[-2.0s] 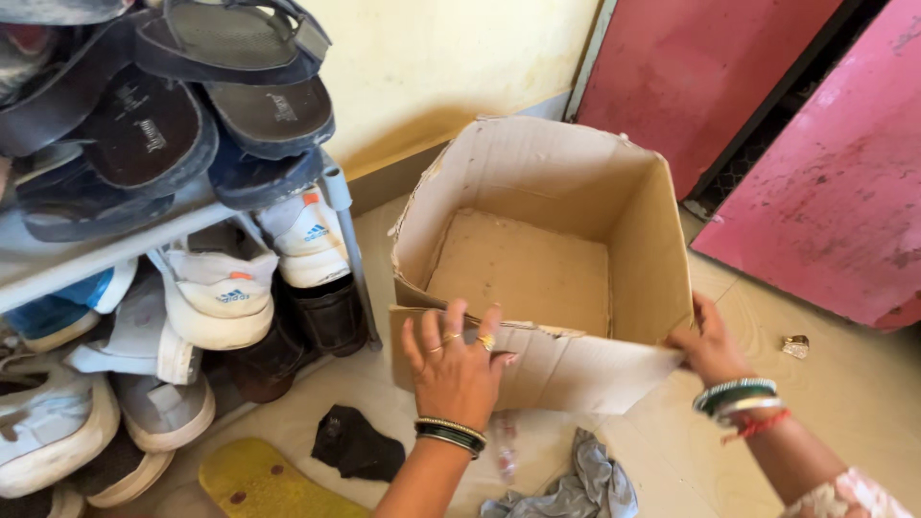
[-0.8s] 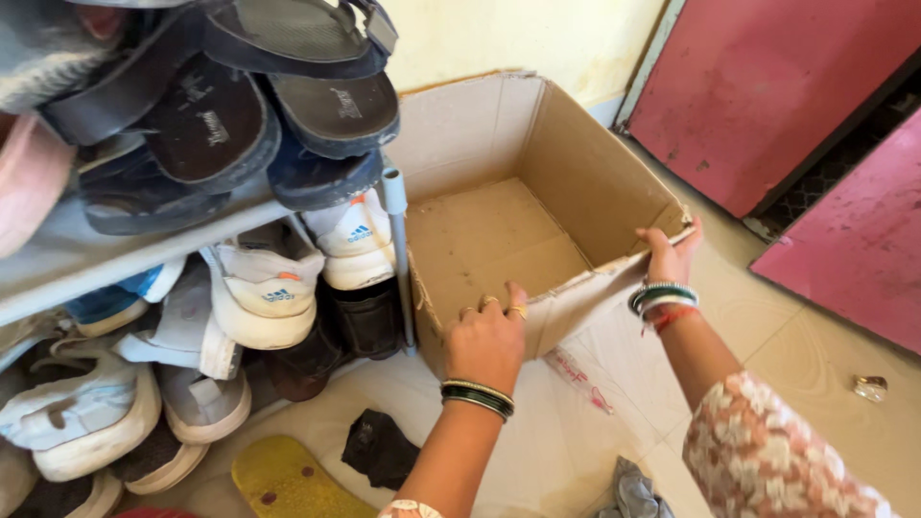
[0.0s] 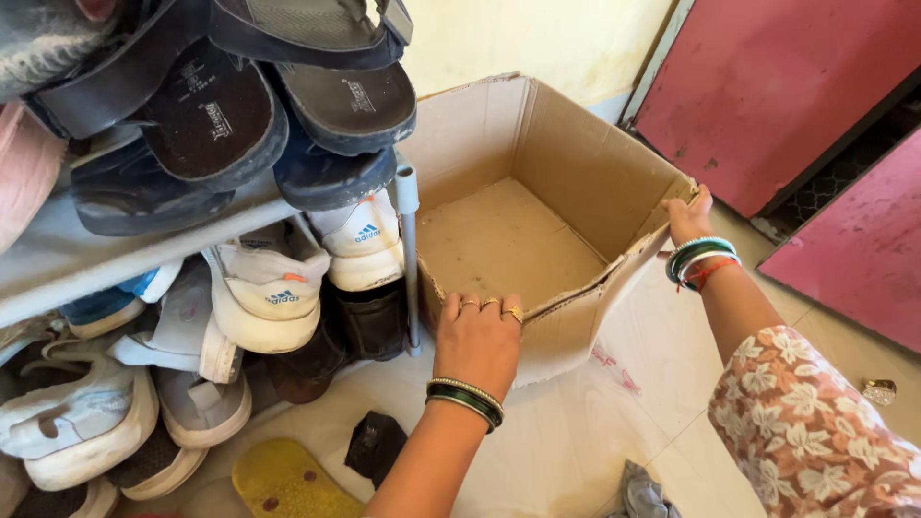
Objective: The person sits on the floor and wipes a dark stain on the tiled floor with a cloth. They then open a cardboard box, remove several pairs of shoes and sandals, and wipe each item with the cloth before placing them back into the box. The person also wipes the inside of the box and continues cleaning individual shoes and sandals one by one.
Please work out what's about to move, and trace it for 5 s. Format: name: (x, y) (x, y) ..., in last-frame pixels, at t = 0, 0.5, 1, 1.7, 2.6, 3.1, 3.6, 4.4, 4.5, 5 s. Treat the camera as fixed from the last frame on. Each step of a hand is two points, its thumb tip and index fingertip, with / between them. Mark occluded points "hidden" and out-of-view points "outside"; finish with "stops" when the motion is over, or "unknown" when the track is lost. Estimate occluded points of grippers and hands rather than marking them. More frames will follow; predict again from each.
open cardboard box: (540, 227) (547, 238) (560, 237) (593, 281) (609, 324) (633, 341) (615, 334) (602, 218) (601, 220) (648, 272)
grey cloth: (640, 495) (640, 495) (640, 495) (812, 214) (472, 360) (521, 348) (515, 282) outside outside outside
left hand: (509, 322)/(503, 310) (510, 375)/(504, 291) (639, 386)/(544, 296) (566, 491)/(585, 461) (574, 511)/outside (579, 514)/outside (582, 516)/outside (497, 406)/(495, 392) (489, 417)/(491, 391) (448, 409)/(466, 372)
right hand: (667, 202)/(700, 185) (606, 364)/(655, 315) outside/(631, 467) (804, 223)/(819, 150) (484, 352)/(470, 330) (561, 318)/(548, 299) (531, 304)/(514, 302) (905, 475)/(872, 476) (817, 494)/(785, 434) outside/(907, 242)

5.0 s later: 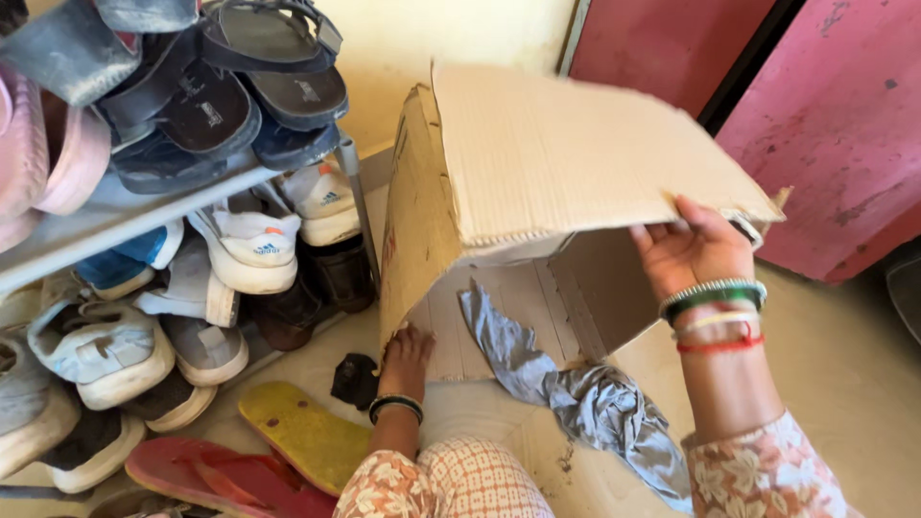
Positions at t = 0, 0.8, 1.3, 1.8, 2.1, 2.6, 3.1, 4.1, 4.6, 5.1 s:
open cardboard box: (554, 223) (584, 266) (582, 214) (555, 216) (516, 223) (495, 229) (472, 204) (471, 183) (469, 184) (486, 200)
left hand: (420, 365)/(433, 333) (421, 386)/(411, 343) (442, 344)/(415, 312) (409, 314)/(404, 294) (419, 290)/(396, 270) (481, 311)/(489, 295) (449, 275)/(462, 265) (447, 265)/(421, 238) (445, 267)/(424, 233) (352, 314)/(349, 317)
right hand: (703, 195)/(685, 169) (727, 360)/(723, 318) (683, 130)/(664, 118) (617, 373)/(601, 308) (605, 312)/(624, 280) (600, 264)/(622, 229) (587, 240)/(597, 209) (522, 244)/(551, 171) (529, 237)/(559, 167) (406, 331)/(409, 261)

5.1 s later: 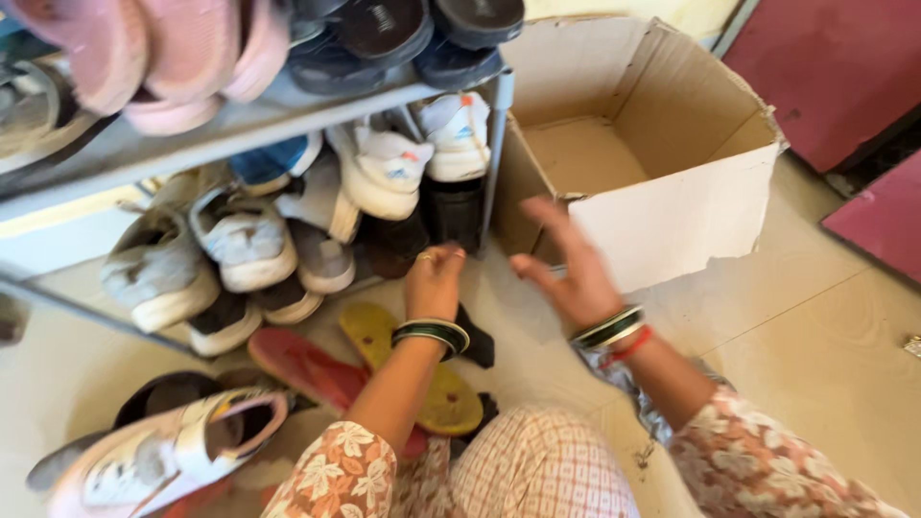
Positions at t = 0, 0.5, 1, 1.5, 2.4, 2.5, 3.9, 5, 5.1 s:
red flip-flop with yellow sole: (410, 367) (420, 356) (394, 344) (407, 326) (508, 345) (503, 352) (458, 303) (467, 347) (455, 328)
red flip-flop with yellow sole: (328, 381) (338, 408) (327, 408) (337, 406) (383, 365) (380, 376) (445, 391) (386, 371) (382, 370)
left hand: (459, 254)/(452, 256) (348, 390)/(338, 351) (355, 374)/(342, 372) (360, 378)/(353, 344) (363, 364)/(359, 312) (363, 363)/(363, 314) (446, 407)/(453, 360) (359, 335)/(331, 295) (356, 338)/(324, 295)
right hand: (514, 282)/(533, 210) (465, 418)/(463, 358) (444, 409)/(430, 345) (459, 367)/(455, 333) (530, 284)/(555, 237) (525, 290)/(552, 240) (467, 290)/(470, 264) (422, 299)/(414, 288) (420, 288)/(414, 274)

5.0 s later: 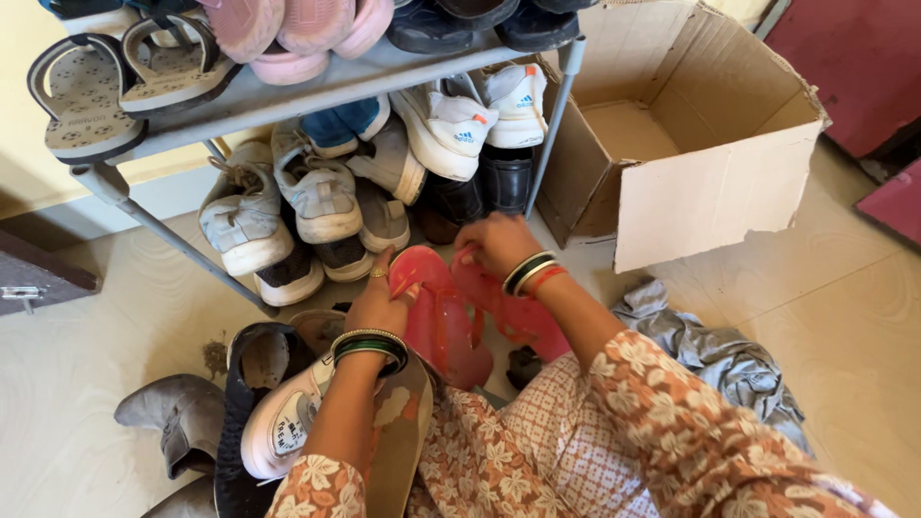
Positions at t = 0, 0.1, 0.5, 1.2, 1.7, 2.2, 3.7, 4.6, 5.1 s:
grey cloth: (719, 360) (719, 360) (719, 360) (682, 349) (485, 305) (519, 284) (419, 326) (452, 288) (523, 272)
red flip-flop with yellow sole: (511, 305) (502, 285) (490, 289) (488, 293) (457, 270) (453, 280) (398, 308) (400, 308) (392, 314)
red flip-flop with yellow sole: (439, 319) (435, 318) (457, 341) (459, 364) stops
left hand: (414, 285)/(387, 248) (412, 287)/(382, 247) (455, 283)/(431, 264) (452, 280)/(433, 269) (438, 275)/(424, 275) (424, 274)/(410, 279) (349, 306)/(366, 290) (296, 315)/(316, 297) (295, 310)/(309, 285)
right hand: (470, 257)/(464, 246) (472, 244)/(466, 231) (459, 264)/(451, 239) (685, 332)/(682, 310) (488, 302)/(465, 290) (527, 285)/(517, 260) (475, 340)/(458, 342) (521, 275)/(507, 252) (596, 235)/(580, 207)

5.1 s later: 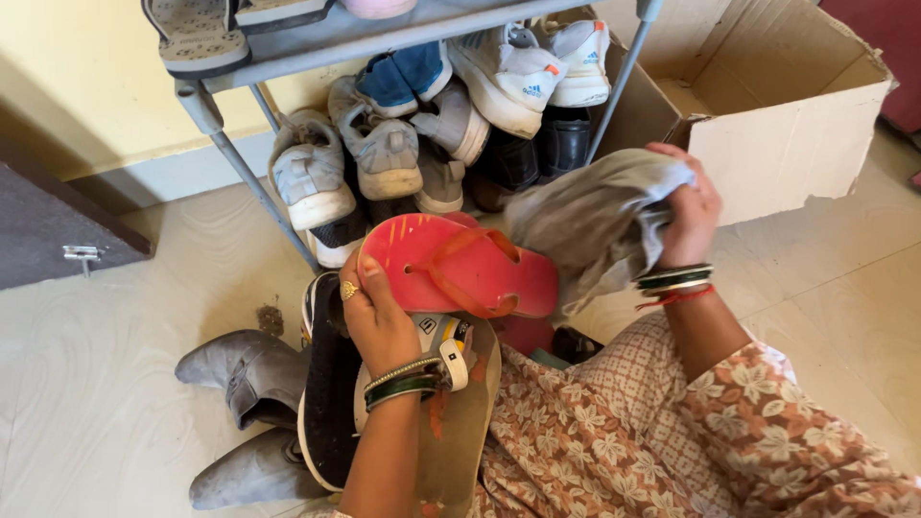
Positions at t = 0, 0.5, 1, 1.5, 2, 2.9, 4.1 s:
grey cloth: (597, 216) (495, 254) (508, 282) (499, 294) (580, 255) (498, 276) (551, 279)
red flip-flop with yellow sole: (458, 269) (446, 271) (457, 281) (449, 287) (425, 262) (427, 257) (418, 253)
left hand: (368, 261)/(375, 242) (407, 277)/(401, 259) (419, 283)/(415, 263) (400, 289)/(405, 269) (338, 276)/(344, 254) (352, 272)/(358, 255) (308, 262)/(324, 240)
right hand: (661, 186)/(643, 160) (493, 281)/(492, 258) (514, 301)/(489, 287) (522, 299)/(494, 296) (589, 241)/(572, 227) (501, 305)/(494, 296) (581, 222)/(578, 207)

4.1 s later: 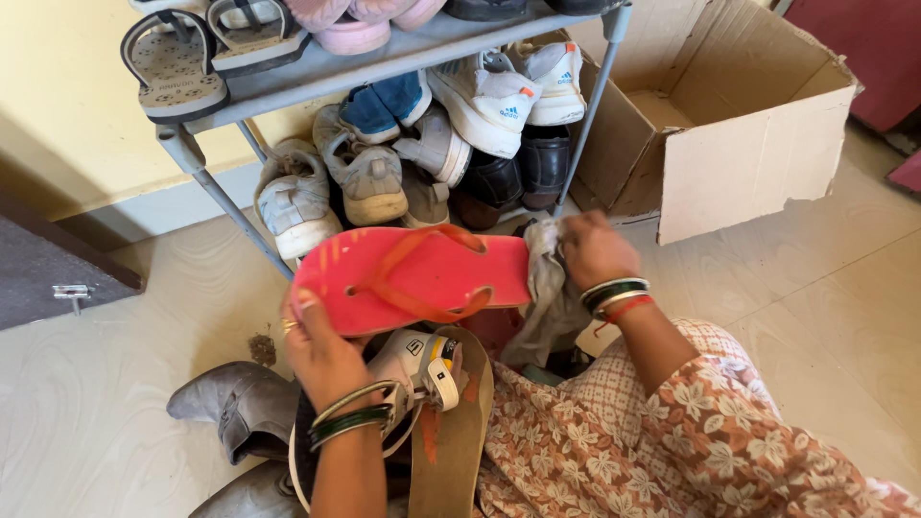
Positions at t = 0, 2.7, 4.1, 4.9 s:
grey cloth: (547, 295) (564, 349) (486, 286) (421, 262)
red flip-flop with yellow sole: (413, 276) (663, 122) stops
red flip-flop with yellow sole: (492, 331) (492, 331) (444, 289) (450, 273)
left hand: (302, 293)/(318, 270) (501, 360)/(482, 338) (445, 288)/(398, 259) (410, 272)/(411, 280)
right hand: (571, 240)/(567, 226) (736, 62)/(720, 48) (475, 279)/(467, 252) (445, 274)/(425, 228)

